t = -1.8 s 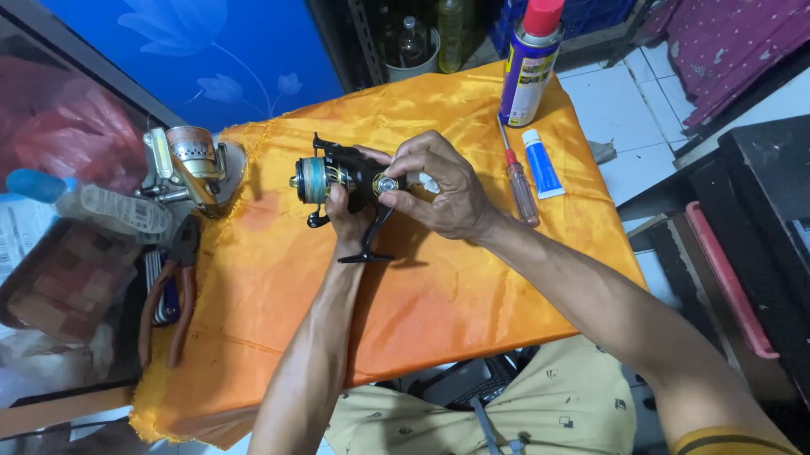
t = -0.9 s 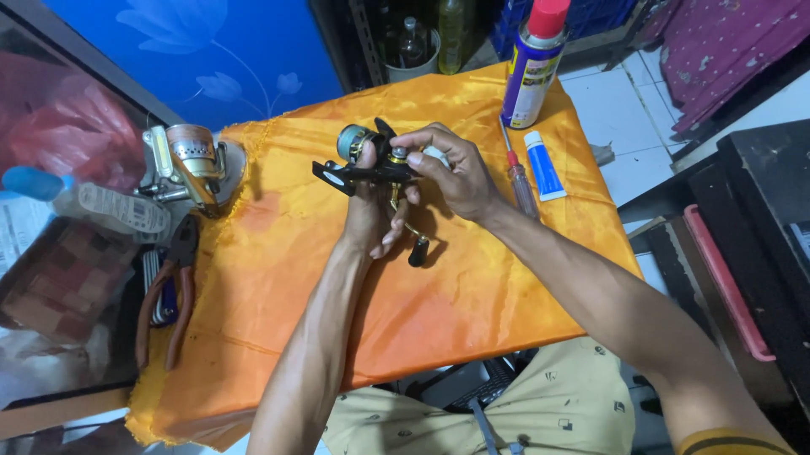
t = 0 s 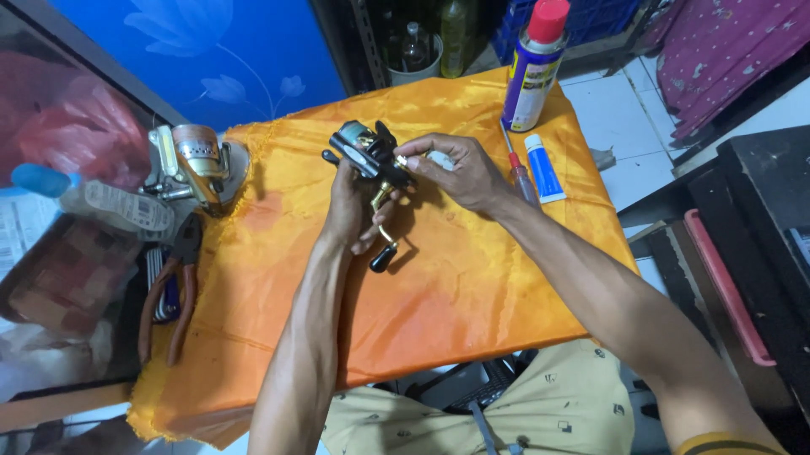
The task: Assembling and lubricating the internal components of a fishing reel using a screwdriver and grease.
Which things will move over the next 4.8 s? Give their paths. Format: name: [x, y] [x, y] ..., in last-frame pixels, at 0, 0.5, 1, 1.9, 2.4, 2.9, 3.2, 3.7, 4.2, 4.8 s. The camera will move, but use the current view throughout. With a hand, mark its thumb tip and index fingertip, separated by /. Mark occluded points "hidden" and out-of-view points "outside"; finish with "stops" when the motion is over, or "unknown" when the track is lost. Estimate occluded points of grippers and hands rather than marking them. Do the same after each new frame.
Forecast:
left hand: [358, 150]/[396, 172] [377, 148]/[399, 172] [372, 156]/[397, 192] [381, 161]/[392, 166] [380, 163]/[391, 172] [385, 169]/[395, 197] [379, 159]/[383, 161] [390, 166]/[388, 158] [386, 161]/[387, 170] [399, 162]/[395, 173]
right hand: [401, 159]/[394, 147] [398, 167]/[393, 157] [403, 167]/[393, 154] [404, 169]/[405, 164] [400, 167]/[397, 157] [402, 173]/[400, 163] [403, 163]/[397, 153] [400, 159]/[396, 155] stops

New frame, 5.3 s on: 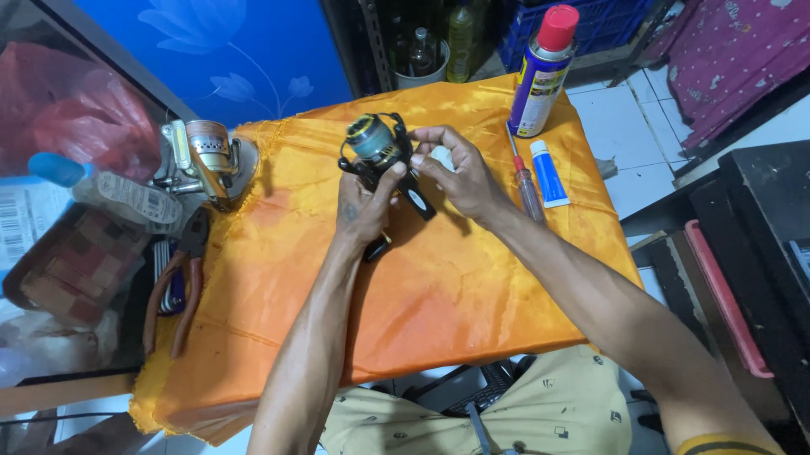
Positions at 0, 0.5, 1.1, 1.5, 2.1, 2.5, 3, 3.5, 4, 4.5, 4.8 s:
black and gold fishing reel: [380, 154] [403, 167] [412, 171] [419, 168] [416, 166] [420, 167] [423, 161] [428, 155] stops
crumpled white tissue: [442, 158] [447, 159] [452, 165] [459, 160] [463, 160] [463, 161] [463, 160] [466, 155] [467, 153] stops
left hand: [406, 158]/[402, 154] [398, 162]/[415, 162] [399, 169]/[414, 167] [424, 205]/[407, 160] [415, 194]/[397, 141] [413, 190]/[394, 141] [410, 192]/[399, 146] [409, 182]/[411, 153] [411, 181]/[422, 139] stops
right hand: [410, 157]/[414, 137] [416, 161]/[423, 121] [410, 177]/[416, 127] [416, 181]/[424, 137] [418, 183]/[419, 124] [421, 182]/[427, 134] [427, 168]/[431, 125] [428, 161]/[436, 119] [427, 160]/[434, 116] [428, 163]/[419, 129] [435, 171]/[432, 129]

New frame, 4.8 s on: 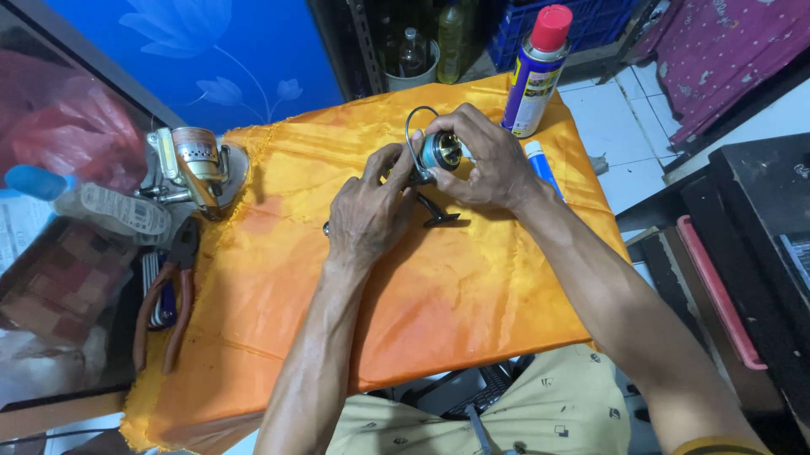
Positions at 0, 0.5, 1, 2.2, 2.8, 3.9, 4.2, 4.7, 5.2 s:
black and gold fishing reel: [428, 157] [424, 162] [420, 167] [356, 141] [358, 145] [355, 145] [351, 146] [349, 144] [345, 146]
crumpled white tissue: [467, 152] [459, 150] [454, 155] [438, 147] [407, 176] [398, 189] [381, 211] [387, 186] [374, 196]
left hand: [406, 189]/[418, 140] [411, 191]/[420, 132] [411, 207]/[411, 144] [351, 141]/[363, 132] [335, 150]/[376, 132] [337, 154]/[377, 138] [332, 162]/[371, 143] [338, 157]/[372, 135] [338, 164]/[374, 143]
right hand: [430, 173]/[427, 130] [424, 175]/[428, 136] [418, 177]/[433, 147] [440, 147]/[421, 120] [404, 181]/[397, 148] [394, 196]/[394, 174] [377, 218]/[368, 208] [393, 192]/[399, 183] [382, 214]/[366, 206]

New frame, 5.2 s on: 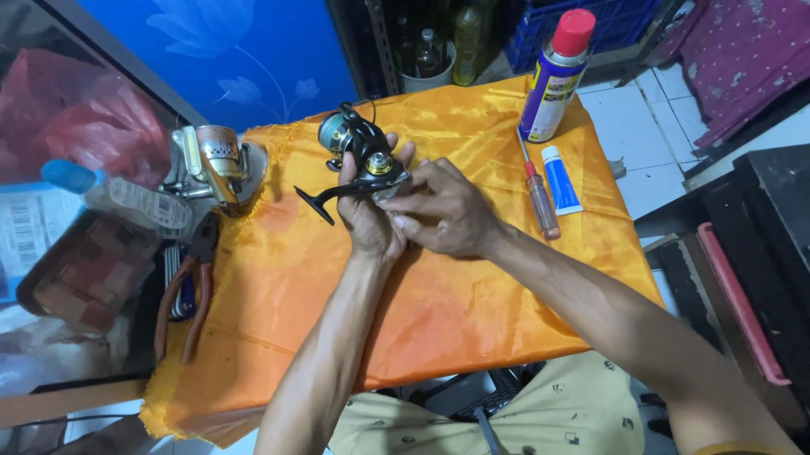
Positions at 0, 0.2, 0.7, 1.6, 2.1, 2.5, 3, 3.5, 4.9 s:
black and gold fishing reel: [363, 147] [368, 147] [374, 150] [402, 157] [391, 151] [399, 154] [395, 152] [403, 147] [397, 151]
crumpled white tissue: [391, 197] [392, 203] [414, 194] [423, 163] [430, 171] [427, 156] [435, 174] [441, 161] [442, 162]
left hand: [357, 165]/[392, 145] [352, 156]/[386, 137] [357, 160]/[393, 128] [389, 162]/[421, 161] [376, 154]/[410, 147] [383, 162]/[413, 153] [378, 159]/[408, 154] [378, 142]/[417, 156] [370, 140]/[419, 159]
right hand: [399, 215]/[383, 206] [411, 214]/[407, 206] [400, 207]/[409, 191] [430, 165]/[424, 157] [429, 159]/[430, 151] [431, 157]/[431, 146] [429, 161]/[431, 150] [431, 155]/[430, 147] [442, 150]/[440, 141]

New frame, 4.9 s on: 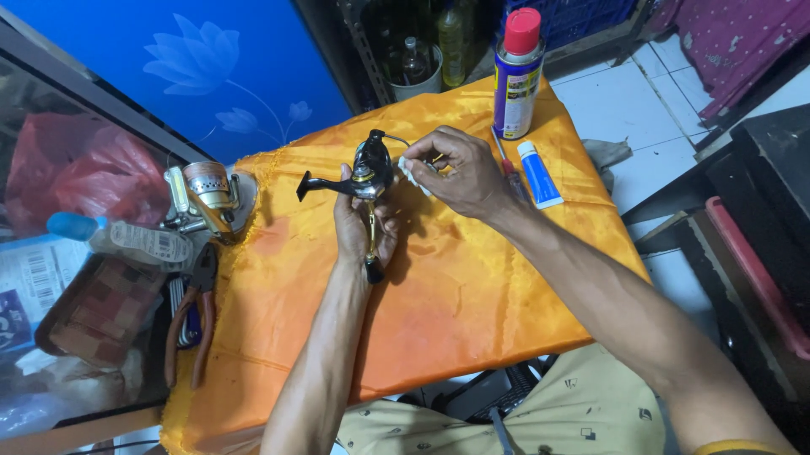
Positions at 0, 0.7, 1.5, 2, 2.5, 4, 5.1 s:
black and gold fishing reel: [371, 167] [381, 165] [368, 162] [358, 167] [353, 174] [355, 173] [365, 178]
crumpled white tissue: [413, 173] [407, 172] [401, 170] [405, 166] [394, 170] hidden hidden
left hand: [343, 160]/[393, 172] [354, 166]/[394, 183] [345, 169]/[387, 180] [328, 163]/[379, 162] [334, 177]/[382, 143] [334, 177]/[377, 145] [390, 183]/[369, 155]
right hand: [411, 161]/[408, 153] [407, 172]/[385, 169] [401, 172]/[404, 157] [407, 156]/[421, 140] [389, 192]/[386, 184] [616, 213]/[533, 292] [397, 178]/[389, 184]

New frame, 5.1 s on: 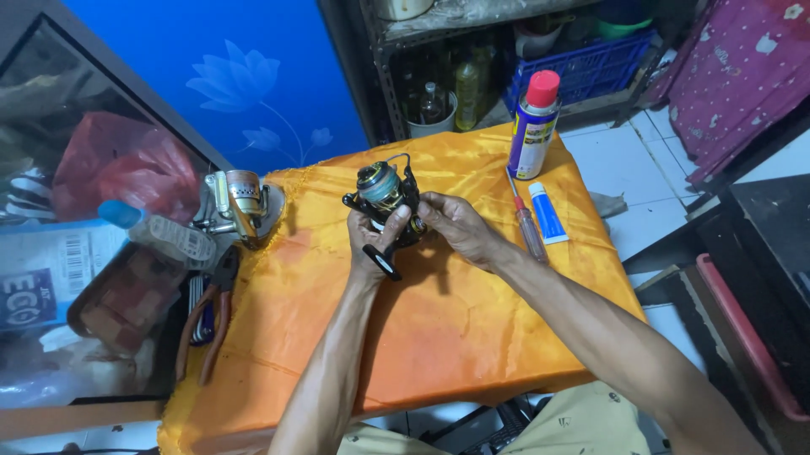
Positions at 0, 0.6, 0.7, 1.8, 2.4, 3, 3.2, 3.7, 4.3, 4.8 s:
black and gold fishing reel: [389, 202] [391, 201] [390, 202] [409, 221] stops
left hand: [412, 209]/[395, 182] [421, 208]/[404, 183] [416, 207]/[389, 181] [434, 236]/[422, 199] [423, 234]/[416, 196] stops
right hand: [419, 206]/[409, 211] [425, 199]/[421, 193] [420, 203]/[413, 193] [433, 208]/[420, 212] [432, 204]/[421, 206] [419, 214]/[435, 201] [430, 210]/[419, 208] [430, 214]/[430, 204] stops

